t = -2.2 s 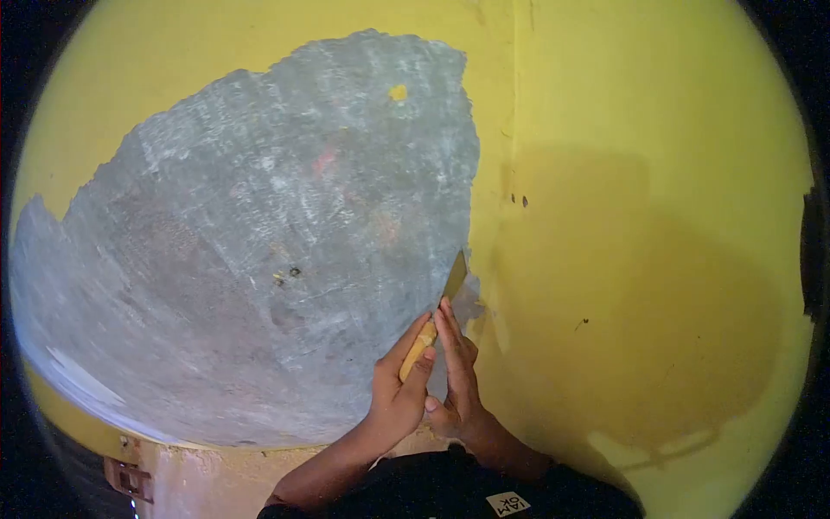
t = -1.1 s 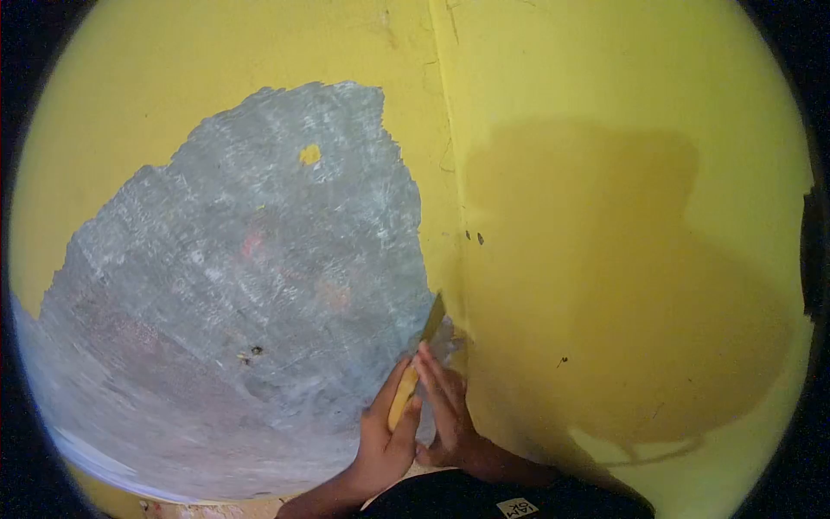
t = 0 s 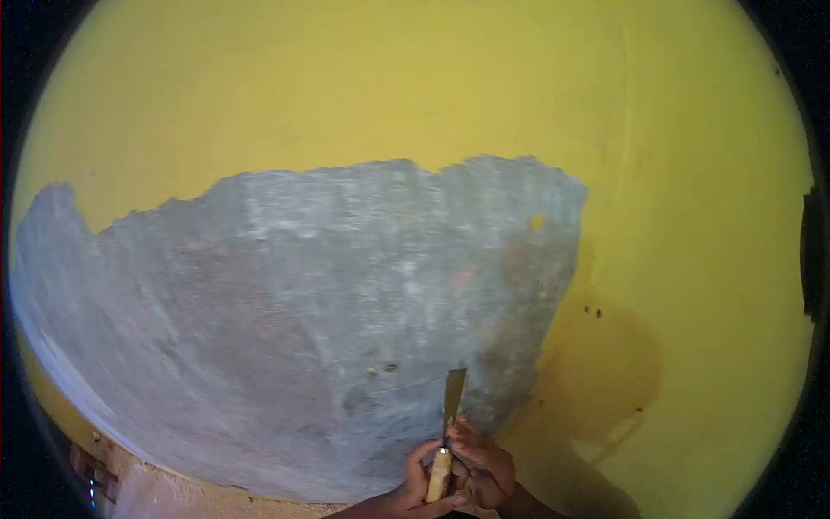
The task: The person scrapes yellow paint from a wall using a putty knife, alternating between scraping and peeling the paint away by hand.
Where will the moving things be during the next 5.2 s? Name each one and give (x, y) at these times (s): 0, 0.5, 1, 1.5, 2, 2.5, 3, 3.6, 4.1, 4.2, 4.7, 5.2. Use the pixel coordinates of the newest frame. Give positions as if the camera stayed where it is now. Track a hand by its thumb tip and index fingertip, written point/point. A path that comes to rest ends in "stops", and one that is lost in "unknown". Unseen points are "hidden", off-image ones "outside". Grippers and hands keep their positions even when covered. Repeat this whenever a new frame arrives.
putty knife with wooden handle: (446, 432) (272, 403) (107, 314) (63, 306) (205, 456) (167, 444) (110, 329) (98, 314) (123, 306) (117, 312) (90, 305) (81, 276)
left hand: (463, 495)/(439, 443) (304, 464)/(254, 415) (130, 379)/(105, 326) (78, 379)/(58, 305) (231, 498)/(202, 466) (159, 482)/(113, 446) (114, 380)/(88, 313) (109, 362)/(84, 292) (63, 297)/(54, 273) (50, 228)/(42, 196) (55, 228)/(42, 193) (58, 227)/(46, 187)
right hand: (465, 479)/(449, 443) (326, 472)/(314, 430) (335, 462)/(347, 418) (359, 440)/(358, 417) (217, 503)/(214, 483) (170, 475)/(162, 449) (144, 396)/(139, 358) (118, 372)/(120, 328) (133, 334)/(125, 276) (128, 340)/(114, 282) (93, 326)/(92, 289) (78, 286)/(81, 254)

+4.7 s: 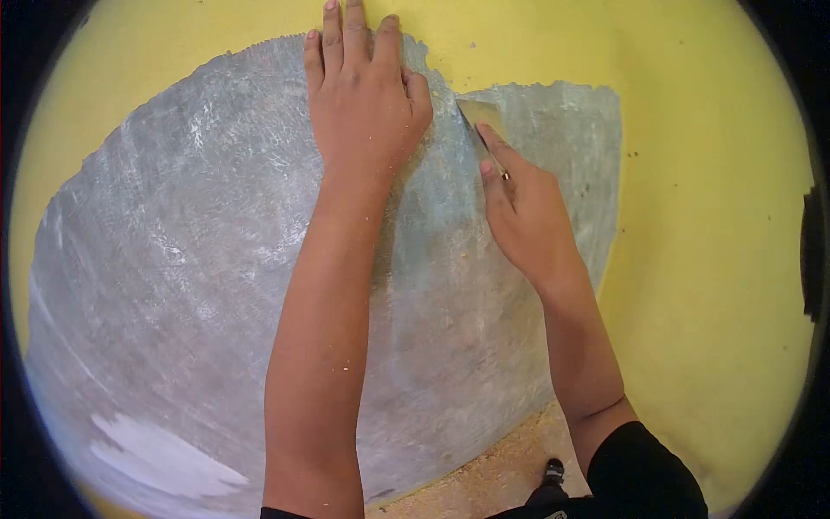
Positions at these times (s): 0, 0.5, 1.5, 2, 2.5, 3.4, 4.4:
putty knife with wooden handle: (492, 148) (484, 117) (492, 108) (507, 120) (478, 94) (459, 111) (474, 115)
left hand: (409, 65)/(402, 14) (408, 68)/(390, 16) (351, 24)/outside (339, 28)/outside (344, 31)/outside (338, 35)/outside (337, 38)/outside
right hand: (491, 173)/(486, 135) (487, 124)/(479, 98) (492, 131)/(480, 103) (506, 128)/(492, 104) (477, 107)/(471, 80) (465, 138)/(461, 103) (477, 141)/(467, 101)

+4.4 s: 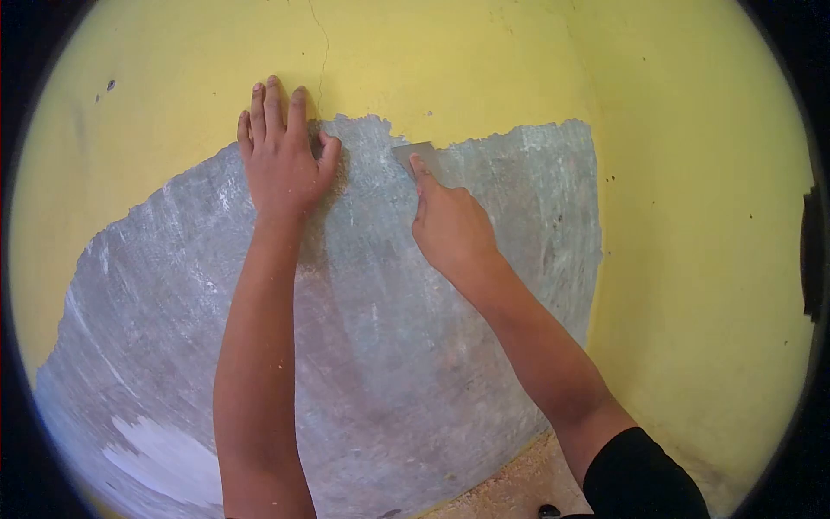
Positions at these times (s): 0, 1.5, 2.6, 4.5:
putty knife with wooden handle: (425, 179) (417, 168) (444, 186) hidden
left hand: (317, 131)/(301, 89) (325, 134)/(301, 96) (328, 133)/(310, 97) (432, 472)/(440, 469)
right hand: (427, 200)/(421, 167) (417, 172)/(412, 146) (439, 192)/(436, 170) (594, 494)/(596, 494)

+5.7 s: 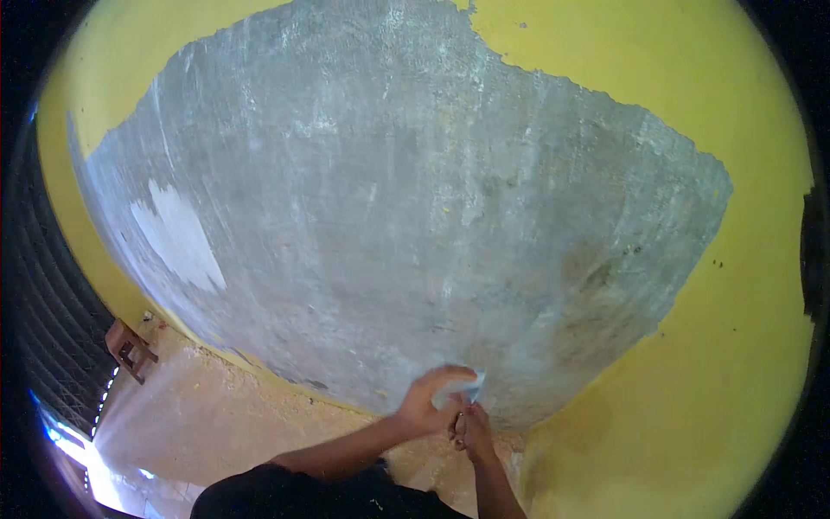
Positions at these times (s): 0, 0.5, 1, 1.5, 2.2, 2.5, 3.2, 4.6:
putty knife with wooden handle: (466, 401) (461, 272) (467, 258) (468, 258) (452, 254) (465, 271) (453, 259) (537, 266)
left hand: (463, 391)/(472, 371) (464, 322)/(459, 265) (466, 301)/(464, 252) (469, 292)/(468, 251) (458, 298)/(460, 260) (454, 294)/(458, 258) (447, 293)/(454, 258) (529, 224)/(525, 212)
right hand: (461, 404)/(455, 406) (465, 280)/(456, 288) (468, 262)/(459, 265) (464, 263)/(459, 267) (452, 269)/(447, 242) (464, 287)/(456, 273) (436, 271)/(437, 267) (516, 324)/(538, 295)

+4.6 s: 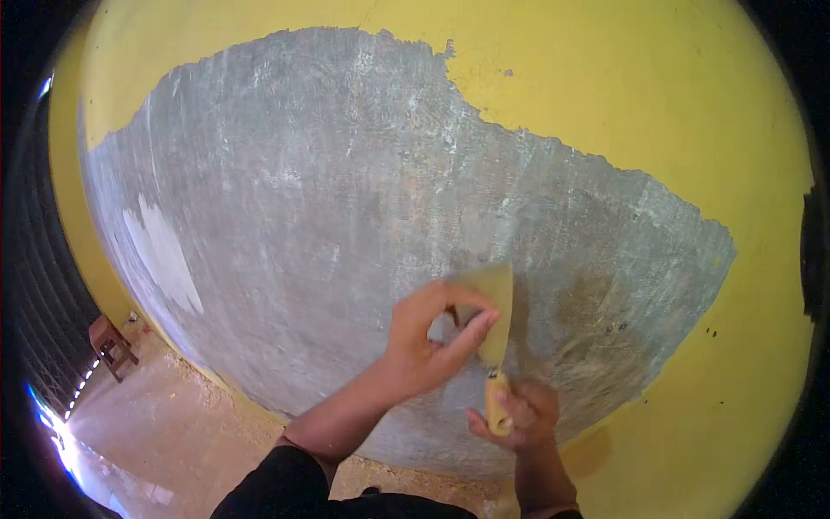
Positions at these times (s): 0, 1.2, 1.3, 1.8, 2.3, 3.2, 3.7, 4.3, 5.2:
putty knife with wooden handle: (493, 361) (467, 210) (465, 208) (479, 200) (487, 161) (483, 182) (445, 216) (450, 180) (448, 188)
left hand: (488, 316)/(484, 304) (458, 183)/(464, 139) (466, 183)/(470, 139) (461, 195)/(482, 155) (466, 172)/(487, 128) (457, 174)/(478, 135) (432, 199)/(455, 154) (448, 174)/(475, 154) (446, 179)/(474, 163)
right hand: (469, 411)/(490, 393) (415, 292)/(421, 289) (416, 289)/(425, 273) (444, 294)/(440, 261) (448, 281)/(451, 225) (455, 316)/(452, 242) (403, 317)/(411, 305) (405, 272)/(414, 258) (400, 277)/(413, 271)

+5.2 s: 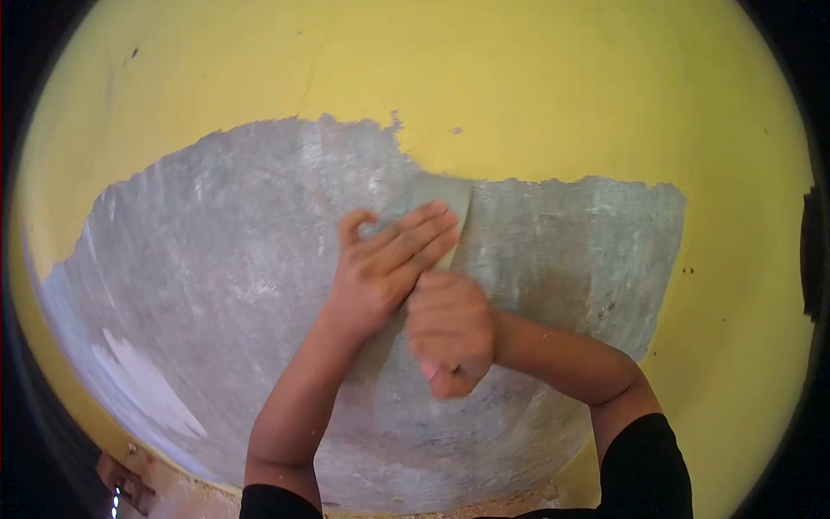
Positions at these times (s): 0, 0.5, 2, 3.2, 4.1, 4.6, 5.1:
putty knife with wooden handle: (438, 266) (461, 441) (212, 466) (131, 411) (104, 388) (103, 390) (98, 382)
left hand: (431, 256)/(451, 233) (444, 434)/(450, 420) outside (96, 457)/(98, 457) (86, 414)/(89, 416) (100, 387)/(103, 391) (97, 380)/(100, 386)
right hand: (426, 360)/(436, 350) (468, 476)/(474, 468) (217, 485)/(223, 486) (126, 421)/(130, 419) (100, 394)/(103, 393) (100, 402)/(104, 400) (98, 378)/(100, 381)

